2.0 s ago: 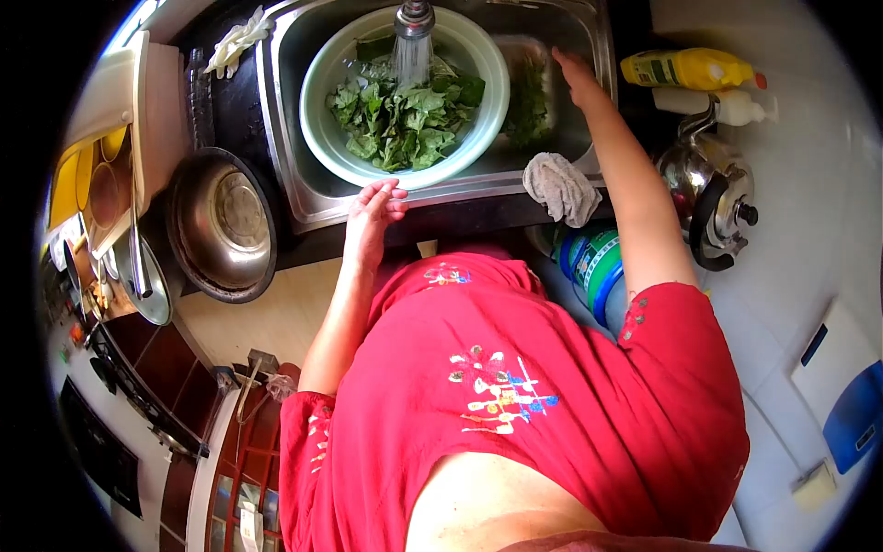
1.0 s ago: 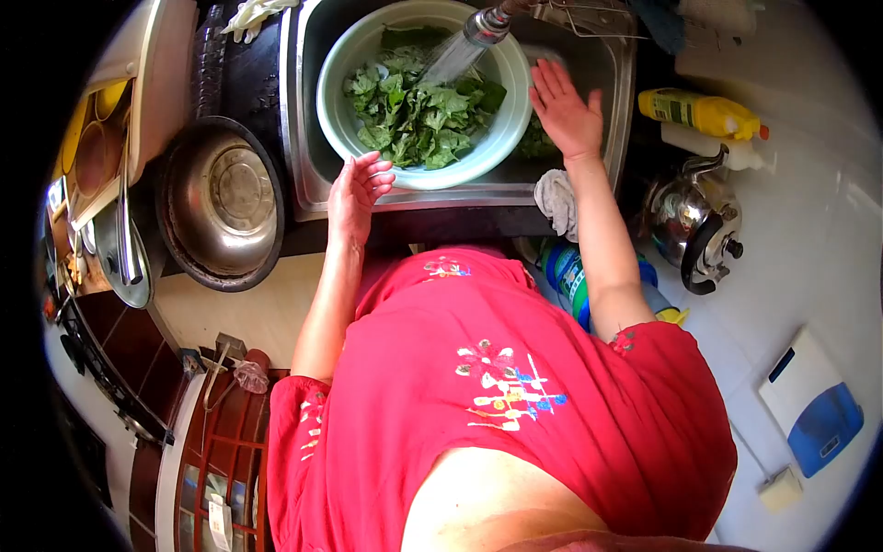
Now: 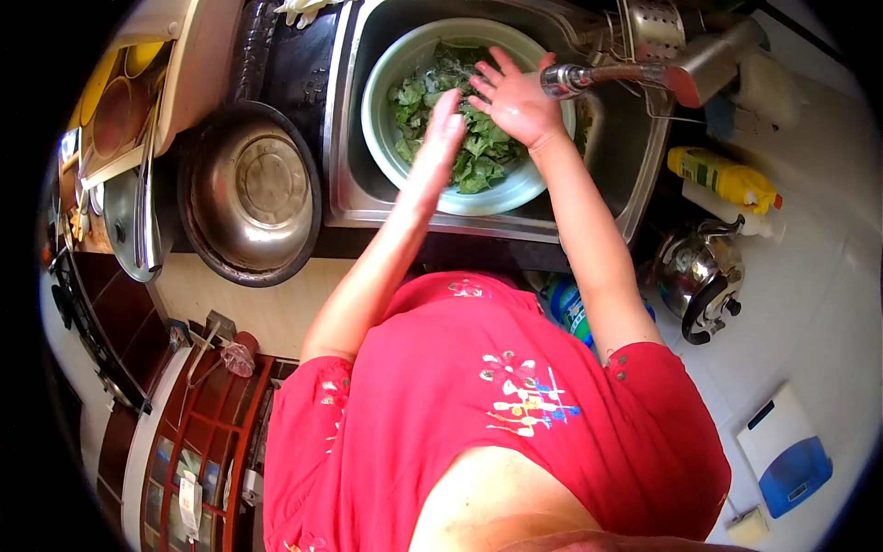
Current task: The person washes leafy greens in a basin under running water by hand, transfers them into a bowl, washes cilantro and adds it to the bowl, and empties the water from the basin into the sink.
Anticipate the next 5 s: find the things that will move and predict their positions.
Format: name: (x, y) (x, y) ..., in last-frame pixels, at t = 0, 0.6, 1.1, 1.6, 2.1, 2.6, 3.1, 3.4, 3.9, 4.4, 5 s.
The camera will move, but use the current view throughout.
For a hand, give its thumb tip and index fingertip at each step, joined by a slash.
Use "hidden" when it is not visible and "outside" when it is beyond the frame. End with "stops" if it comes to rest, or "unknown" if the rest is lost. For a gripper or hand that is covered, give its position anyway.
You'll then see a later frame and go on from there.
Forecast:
steel bowl with dark rim: (250, 195) (250, 195) (250, 195) (250, 195) (250, 195) (250, 195) (250, 195) (265, 190) (473, 125) (458, 103) (441, 99)
large bunch of leafy greens: (462, 131) (462, 131) (461, 123) (467, 116) (453, 97) (441, 116) (381, 154) stops
left hand: (459, 116)/(459, 90) (519, 61)/(511, 45) (442, 144)/(451, 94) (450, 106)/(443, 88) (456, 136)/(447, 97) (380, 175)/(385, 151) (272, 186)/(270, 153) (215, 217)/(214, 192) (295, 221)/(299, 192) (350, 87)/(345, 63) (351, 106)/(349, 69)
right hand: (557, 54)/(490, 50) (535, 61)/(503, 56) (462, 121)/(484, 79) (493, 96)/(500, 78) (462, 112)/(477, 69) (466, 112)/(468, 92) (342, 170)/(355, 147) (309, 181)/(329, 174) (541, 186)/(544, 193) (531, 148)/(531, 160) (528, 117)/(533, 118)

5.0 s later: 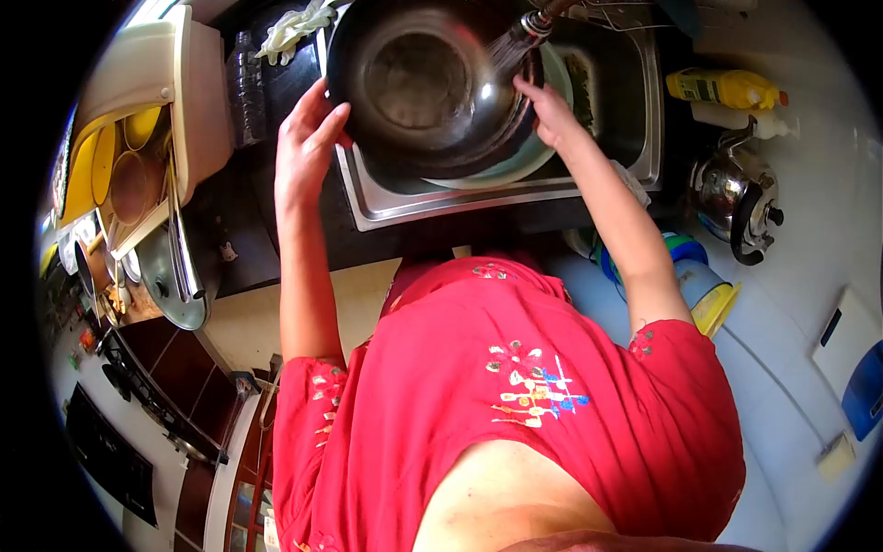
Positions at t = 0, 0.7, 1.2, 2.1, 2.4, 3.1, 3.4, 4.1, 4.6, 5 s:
steel bowl with dark rim: (432, 86) (505, 116) (480, 93) (499, 95) (464, 127) (463, 58) (488, 116) (460, 132) (342, 193) (288, 215)
left hand: (347, 105)/(337, 77) (413, 134)/(413, 129) (401, 123)/(384, 89) (417, 109)/(410, 111) (369, 131)/(361, 110) (395, 91)/(371, 73) (398, 126)/(378, 111) (382, 46)/(364, 62) (251, 246)/(246, 230) (250, 283)/(240, 275)
right hand: (518, 81)/(526, 83) (587, 116)/(590, 113) (555, 100)/(553, 105) (576, 77)/(596, 88) (555, 121)/(554, 134) (546, 59)/(566, 74) (577, 95)/(586, 73) (538, 154)/(524, 157) (431, 135)/(427, 98) (340, 188)/(334, 150)

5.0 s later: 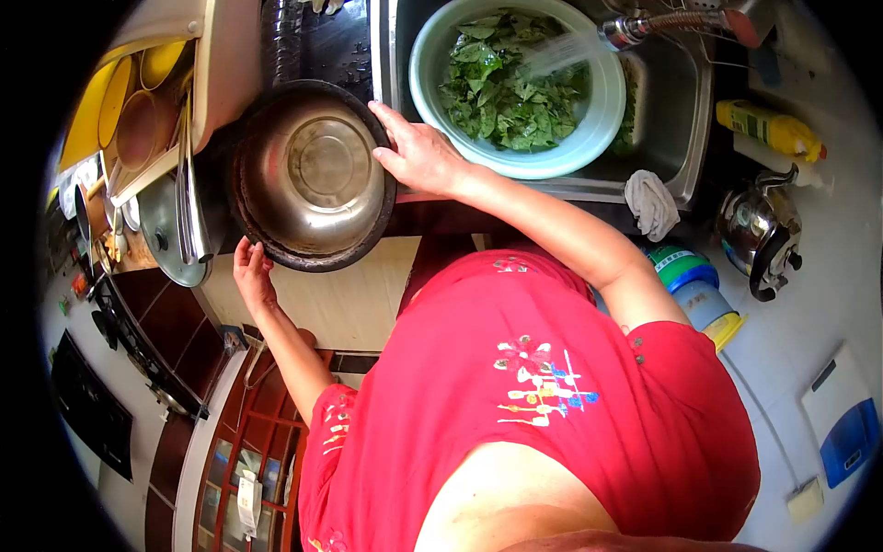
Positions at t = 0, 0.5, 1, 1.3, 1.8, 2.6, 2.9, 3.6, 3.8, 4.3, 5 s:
large bunch of leafy greens: (513, 83) (502, 64) (517, 74) (505, 80) (521, 79) (519, 68) (519, 68) (522, 77) (527, 67) (514, 69) (507, 79)
left hand: (259, 244)/(249, 234) (503, 122)/(500, 94) (488, 109)/(467, 71) (472, 73)/(479, 77) (462, 54)/(476, 58) (504, 88)/(500, 70) (508, 45)/(516, 11) (514, 87)/(501, 68) (522, 104)/(496, 57) (502, 94)/(503, 77) (490, 86)/(490, 48)
right hand: (381, 155)/(379, 112) (484, 85)/(494, 44) (538, 78)/(544, 47) (506, 74)/(526, 54) (580, 81)/(578, 73) (538, 88)/(532, 58) (531, 72)/(529, 35) (540, 93)/(540, 74) (548, 97)/(551, 54) (530, 101)/(527, 73) (539, 73)/(540, 55)

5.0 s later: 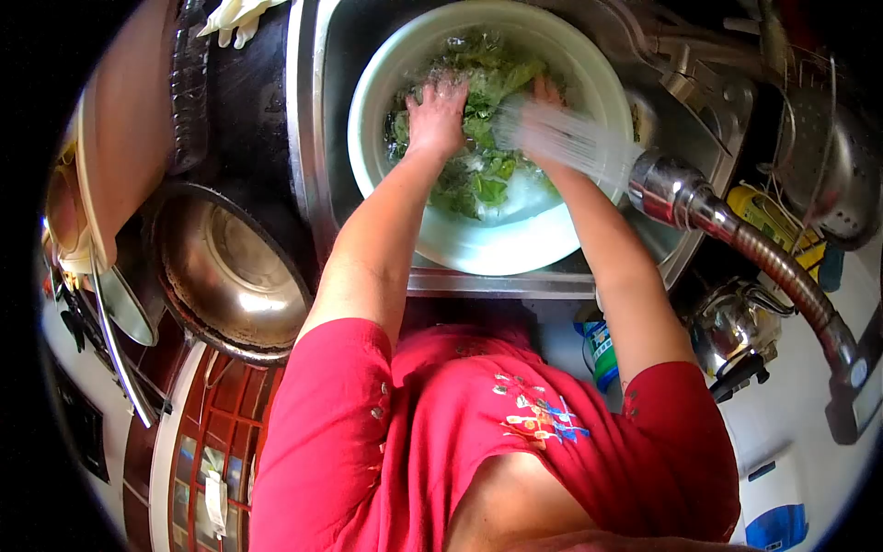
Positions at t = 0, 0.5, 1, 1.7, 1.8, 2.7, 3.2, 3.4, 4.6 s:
large bunch of leafy greens: (479, 127) (515, 114) (482, 123) (477, 132) (477, 134) (484, 132) (481, 117) (480, 120) (490, 114)
left hand: (456, 132)/(463, 81) (513, 147)/(473, 92) (487, 142)/(476, 72) (449, 188)/(449, 144) (444, 198)/(451, 158) (481, 118)/(466, 108) (477, 116)/(500, 55) (455, 111)/(456, 72) (474, 134)/(471, 82)
right hand: (522, 118)/(528, 93) (570, 135)/(567, 111) (494, 138)/(513, 91) (547, 190)/(554, 152) (548, 198)/(554, 171) (511, 138)/(520, 116) (490, 151)/(514, 94) (508, 121)/(523, 95) (521, 171)/(531, 98)

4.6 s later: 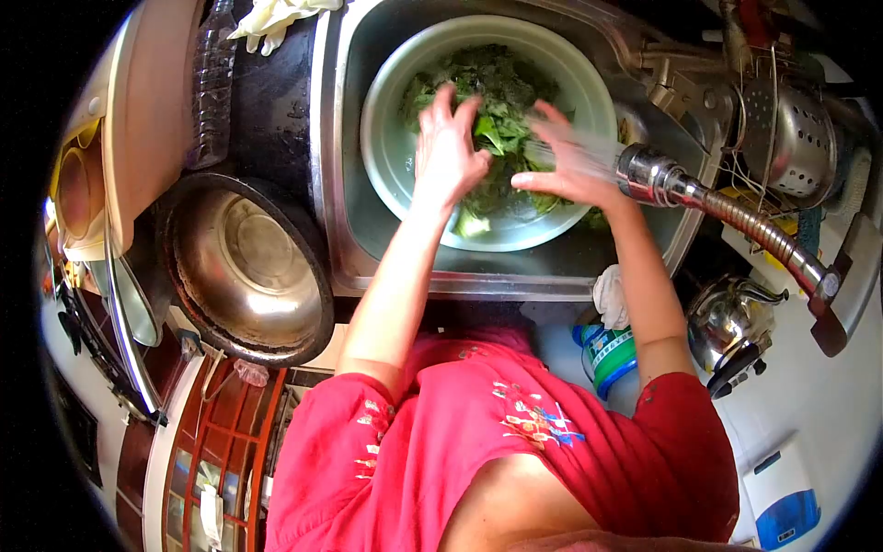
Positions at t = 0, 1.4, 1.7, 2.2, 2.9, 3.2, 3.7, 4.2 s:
large bunch of leafy greens: (494, 127) (488, 162) (489, 168) (489, 164) (475, 110) (487, 125) (477, 130) (489, 154)
left hand: (479, 145)/(478, 98) (476, 138)/(462, 90) (488, 174)/(455, 140) (490, 160)/(490, 154) (472, 147)/(461, 114) (469, 102)/(453, 77) (466, 140)/(442, 136) (459, 158)/(493, 150)
right hand: (521, 179)/(530, 113) (501, 139)/(496, 89) (504, 174)/(516, 137) (506, 170)/(508, 155) (482, 158)/(504, 127) (523, 147)/(539, 109) (484, 141)/(504, 137) (465, 211)/(490, 156)

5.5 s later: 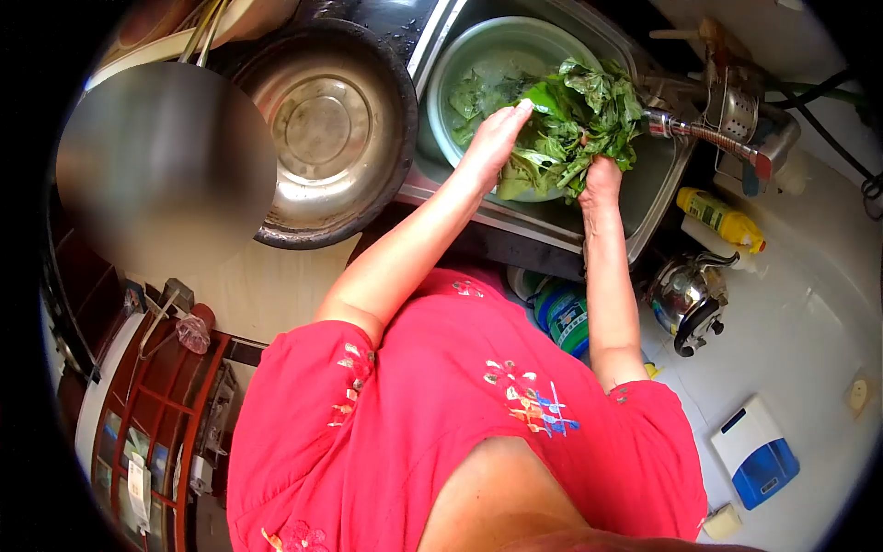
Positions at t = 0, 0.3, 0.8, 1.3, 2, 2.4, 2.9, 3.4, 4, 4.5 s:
large bunch of leafy greens: (577, 127) (576, 127) (298, 118) (331, 131) stops
small handful of leafy greens: hidden hidden (495, 122) (495, 122) (518, 116) (510, 81) (498, 124) (478, 123) stops
left hand: (529, 103)/(539, 112) (523, 96)/(532, 111) (259, 131)/(271, 127) (355, 108)/(363, 80) (490, 80)/(460, 90) (508, 97)/(477, 73) (496, 105)/(488, 110) (475, 108)/(474, 106) (478, 113)/(475, 106) (479, 114)/(477, 107)
right hand: (586, 134)/(584, 122) (575, 141)/(576, 126) (284, 175)/(317, 106) (444, 144)/(445, 132) (564, 98)/(579, 105) (517, 92)/(545, 70) (493, 131)/(508, 103) (491, 90)/(498, 68) (672, 123)/(668, 118) (593, 108)/(599, 92)

